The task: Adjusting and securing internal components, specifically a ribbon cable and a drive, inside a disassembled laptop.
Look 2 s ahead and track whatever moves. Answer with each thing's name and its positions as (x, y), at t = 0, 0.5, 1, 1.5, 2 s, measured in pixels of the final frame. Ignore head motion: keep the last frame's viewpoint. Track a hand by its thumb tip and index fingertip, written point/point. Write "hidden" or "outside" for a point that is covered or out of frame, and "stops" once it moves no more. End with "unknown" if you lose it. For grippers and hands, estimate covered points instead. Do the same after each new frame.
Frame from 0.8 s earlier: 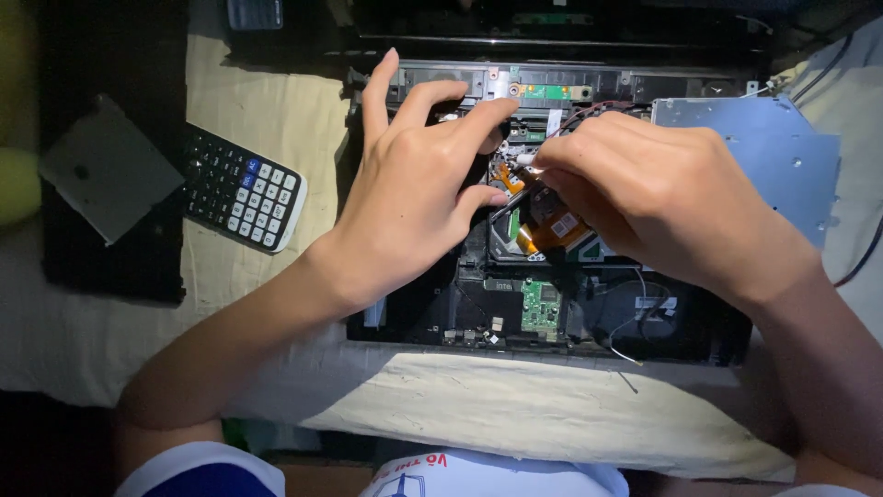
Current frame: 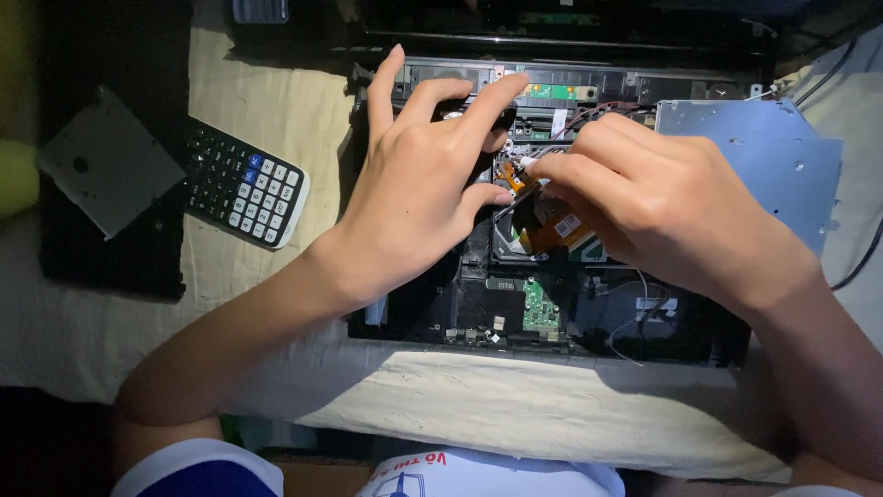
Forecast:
right hand: (562, 175)/(544, 170) (562, 175)/(544, 170) (550, 178)/(548, 169) (545, 168)/(538, 158) (556, 159)/(533, 150)

